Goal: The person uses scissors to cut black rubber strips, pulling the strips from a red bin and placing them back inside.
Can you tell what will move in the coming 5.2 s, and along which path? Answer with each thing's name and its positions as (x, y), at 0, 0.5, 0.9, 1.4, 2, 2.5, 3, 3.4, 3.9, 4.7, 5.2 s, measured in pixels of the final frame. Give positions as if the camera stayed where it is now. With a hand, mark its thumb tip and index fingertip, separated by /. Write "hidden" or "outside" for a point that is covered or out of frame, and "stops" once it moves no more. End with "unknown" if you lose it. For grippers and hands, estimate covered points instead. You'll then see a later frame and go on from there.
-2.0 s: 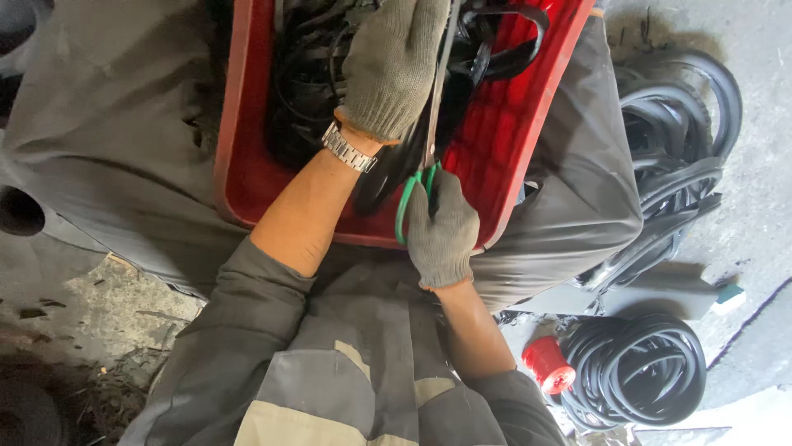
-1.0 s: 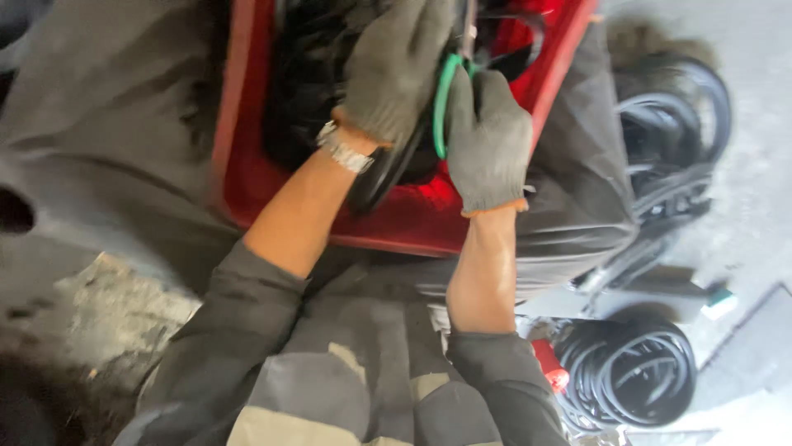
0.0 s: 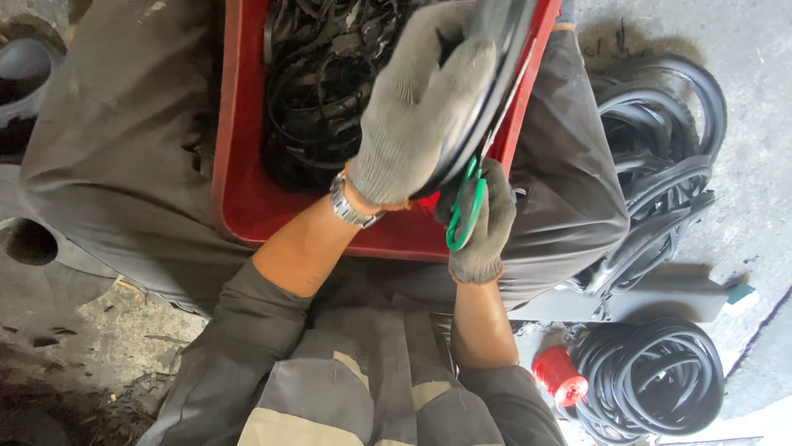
green-handled scissors: (483, 155) (432, 148) (427, 147) (427, 126) (472, 91) (452, 150) (434, 153) (436, 120) (450, 65) (497, 169) (448, 154)
black rubber strip loop: (489, 87) (422, 93) (422, 98) (416, 101) (452, 90) (437, 114) (423, 118) (421, 113) (414, 116) (510, 96) (440, 95)
left hand: (476, 51)/(484, 26) (419, 24)/(415, 3) (420, 38)/(415, 3) (432, 63)/(432, 56) (452, 64)/(438, 14) (428, 59)/(448, 8) (423, 61)/(426, 17) (432, 67)/(423, 16) (435, 51)/(427, 13) (493, 40)/(497, 13) (436, 34)/outside
right hand: (480, 180)/(461, 168) (425, 180)/(423, 174) (421, 175)/(426, 166) (419, 154)/(424, 153) (475, 102)/(469, 98) (449, 173)/(435, 177) (423, 182)/(434, 178) (427, 146)/(434, 149) (445, 78)/(450, 91) (502, 162)/(482, 154) (446, 189)/(434, 185)

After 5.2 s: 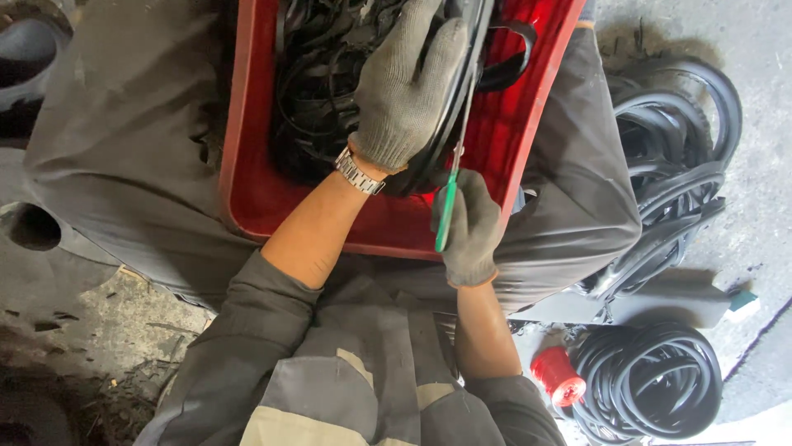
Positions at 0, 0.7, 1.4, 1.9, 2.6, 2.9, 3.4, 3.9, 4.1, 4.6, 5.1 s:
green-handled scissors: (458, 154) (433, 141) (440, 109) (492, 52) (437, 167) (435, 149) (429, 136) (437, 115) (442, 102) (487, 48) (478, 87)
black rubber strip loop: (454, 93) (435, 86) (437, 80) (460, 87) (441, 101) (442, 99) (430, 96) (428, 98) (430, 98) (449, 100) (447, 101)
left hand: (453, 30)/outside (434, 34)/(427, 1) (433, 23)/outside (459, 55)/outside (431, 47)/(438, 11) (434, 50)/(435, 6) (440, 39)/(422, 9) (443, 36)/(429, 25) (443, 37)/(431, 17) (461, 47)/outside (457, 55)/(466, 35)
right hand: (454, 189)/(442, 184) (419, 171)/(432, 172) (426, 137)/(434, 147) (489, 72)/(491, 76) (430, 193)/(435, 183) (424, 178)/(433, 173) (416, 164)/(425, 167) (426, 142)/(432, 149) (432, 128)/(437, 138) (488, 60)/(482, 83) (463, 120)/(453, 120)

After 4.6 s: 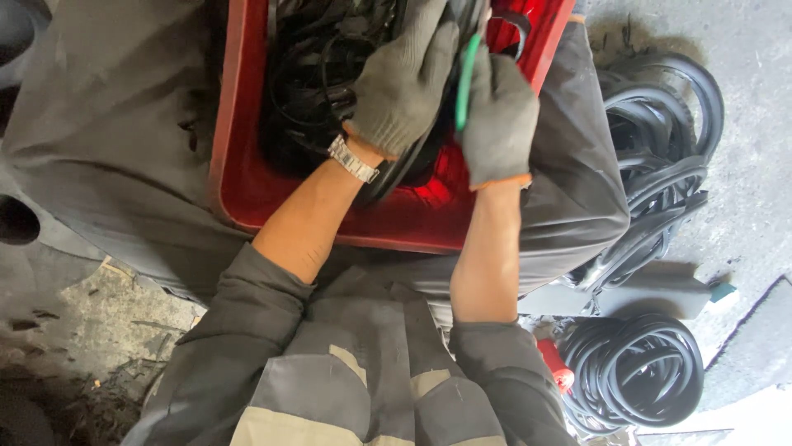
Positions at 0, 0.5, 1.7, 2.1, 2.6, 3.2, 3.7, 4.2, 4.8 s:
green-handled scissors: (478, 35) (469, 76) (537, 84) (530, 78) (509, 45) (512, 92) (649, 147) (617, 114) (552, 120)
black rubber strip loop: (439, 89) (438, 88) (456, 112) (351, 92) (156, 166) (208, 189) (542, 91) outside (402, 148)
left hand: (451, 34)/outside (447, 38)/(456, 19) (396, 296)/(415, 188) (262, 213)/(208, 77) (118, 262)/(46, 168) (236, 313)/(183, 227) (373, 282)/(310, 237) (310, 96)/(344, 68) (335, 146)/(368, 224)
right hand: (478, 47)/(473, 72) (454, 110)/(444, 110) (491, 100)/(482, 86) (498, 86)/(491, 80) (505, 76)/(498, 85) (464, 102)/(465, 105) (628, 108)/(618, 78) (612, 81)/(577, 46) (518, 102)/(486, 103)

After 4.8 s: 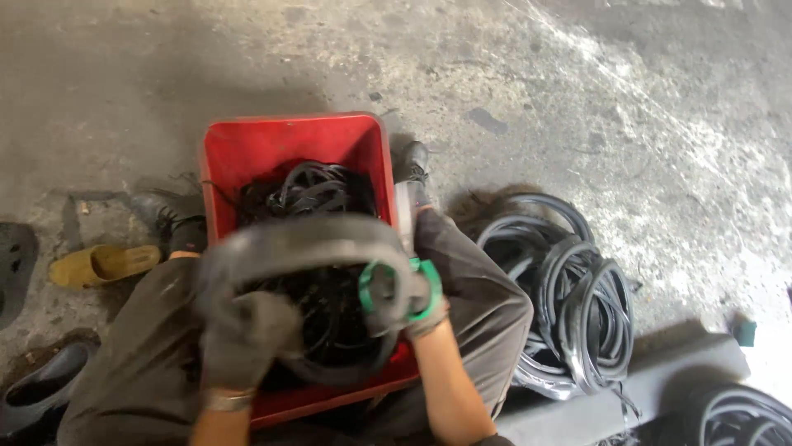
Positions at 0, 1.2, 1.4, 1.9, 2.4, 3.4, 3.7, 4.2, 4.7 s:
green-handled scissors: (406, 254) (438, 234) (401, 265) (376, 273) (374, 283) (398, 359) (401, 365) (396, 360) (393, 360)
black rubber strip loop: (309, 291) (292, 255) (316, 255) (333, 259) (317, 255) (333, 282) (340, 295) (345, 296) (346, 299)
left hand: (254, 285)/(288, 327) (278, 241)/(312, 244) (350, 246)/(355, 251) (357, 256)/(362, 266) (337, 251)/(346, 267) (306, 265)/(351, 268) (310, 265)/(355, 269) (315, 267)/(357, 278) (316, 270)/(356, 278)
right hand: (380, 254)/(366, 262) (424, 253)/(428, 245) (385, 283)/(399, 272) (382, 298)/(399, 273) (381, 305)/(389, 287) (403, 386)/(411, 362) (405, 391)/(413, 370) (397, 390)/(408, 364) (390, 388)/(404, 362)

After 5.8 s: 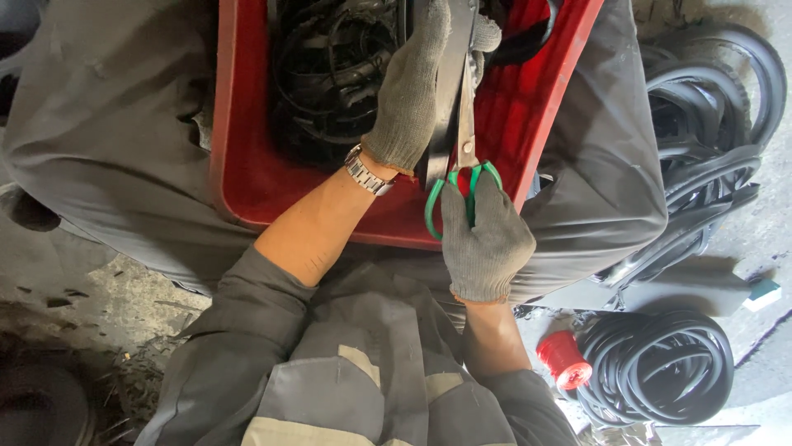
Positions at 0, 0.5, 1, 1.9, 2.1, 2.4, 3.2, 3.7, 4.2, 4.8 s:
green-handled scissors: (467, 149) (498, 108) (511, 136) (469, 184) (455, 179) (452, 176) (452, 174) (453, 167) (456, 158) (457, 146)
black rubber strip loop: (450, 77) (471, 76) (453, 84) (447, 70) (432, 71) (433, 71) (428, 76) (434, 77) stops
left hand: (429, 38)/(471, 45) (456, 39)/(501, 70) (419, 25)/(484, 65) outside/(479, 24) outside/(455, 16) outside/(452, 17) (401, 3)/(444, 24) (407, 13)/(449, 20) (411, 38)/(432, 13) (432, 46)/(438, 15)
right hand: (449, 182)/(475, 170) (482, 154)/(502, 141) (534, 168)/(496, 157) (464, 217)/(469, 205) (449, 215)/(463, 206) (441, 208)/(461, 198) (443, 202)/(466, 185) (436, 196)/(463, 181) (440, 189)/(468, 176) (443, 180)/(470, 170)

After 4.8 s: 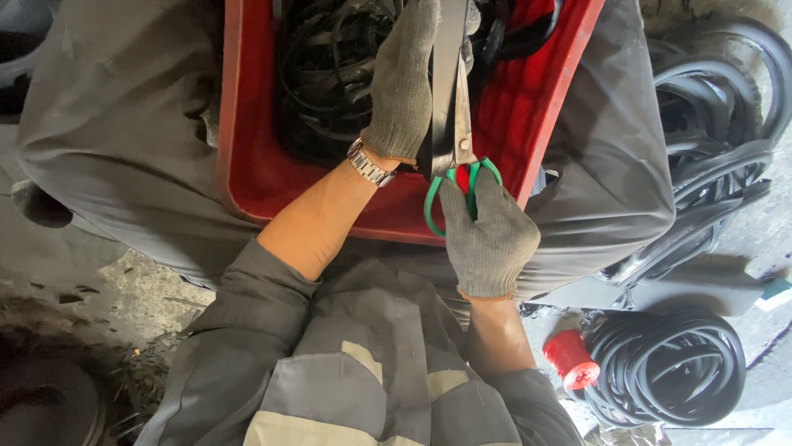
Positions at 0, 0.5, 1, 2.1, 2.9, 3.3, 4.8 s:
green-handled scissors: (463, 145) (465, 130) (479, 109) (491, 188) (459, 162) (453, 154) (455, 135)
black rubber strip loop: (445, 74) (445, 72) (457, 71) (482, 93) (442, 54) stops
left hand: (439, 45)/(445, 14) (420, 34)/(444, 15) (437, 39)/(461, 8) outside outside/(461, 4) (407, 2)/(445, 1) outside/(451, 8)
right hand: (448, 179)/(475, 169) (447, 167)/(474, 167) (460, 148)/(481, 142) (488, 212)/(484, 196) (451, 191)/(470, 188) (439, 183)/(465, 171) (439, 168)/(462, 157)

